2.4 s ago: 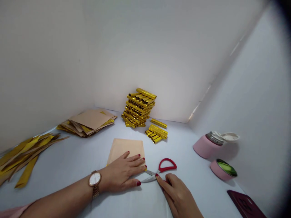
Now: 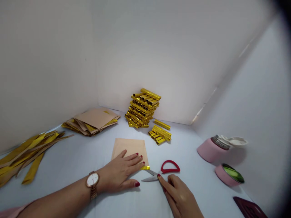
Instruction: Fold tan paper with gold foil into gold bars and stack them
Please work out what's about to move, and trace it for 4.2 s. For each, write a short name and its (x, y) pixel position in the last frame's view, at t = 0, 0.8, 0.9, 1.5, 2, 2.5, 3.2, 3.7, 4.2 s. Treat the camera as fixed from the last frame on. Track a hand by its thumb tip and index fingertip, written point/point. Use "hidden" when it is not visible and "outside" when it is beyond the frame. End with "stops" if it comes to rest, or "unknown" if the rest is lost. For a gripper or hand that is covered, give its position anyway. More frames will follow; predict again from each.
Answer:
red-handled scissors: (159, 176) (156, 176) (156, 176) (154, 175) (152, 174) (153, 175) (149, 173) (151, 175) (148, 176)
left hand: (141, 187)/(147, 165) (137, 183)/(146, 170) (134, 183)/(143, 169) unknown
right hand: (168, 189)/(158, 177) (165, 188)/(155, 177) (165, 188)/(154, 177) (163, 188)/(152, 177) (160, 186)/(151, 175) (162, 189)/(151, 177) (157, 184)/(148, 174) (159, 188)/(149, 177) (156, 188)/(146, 177)

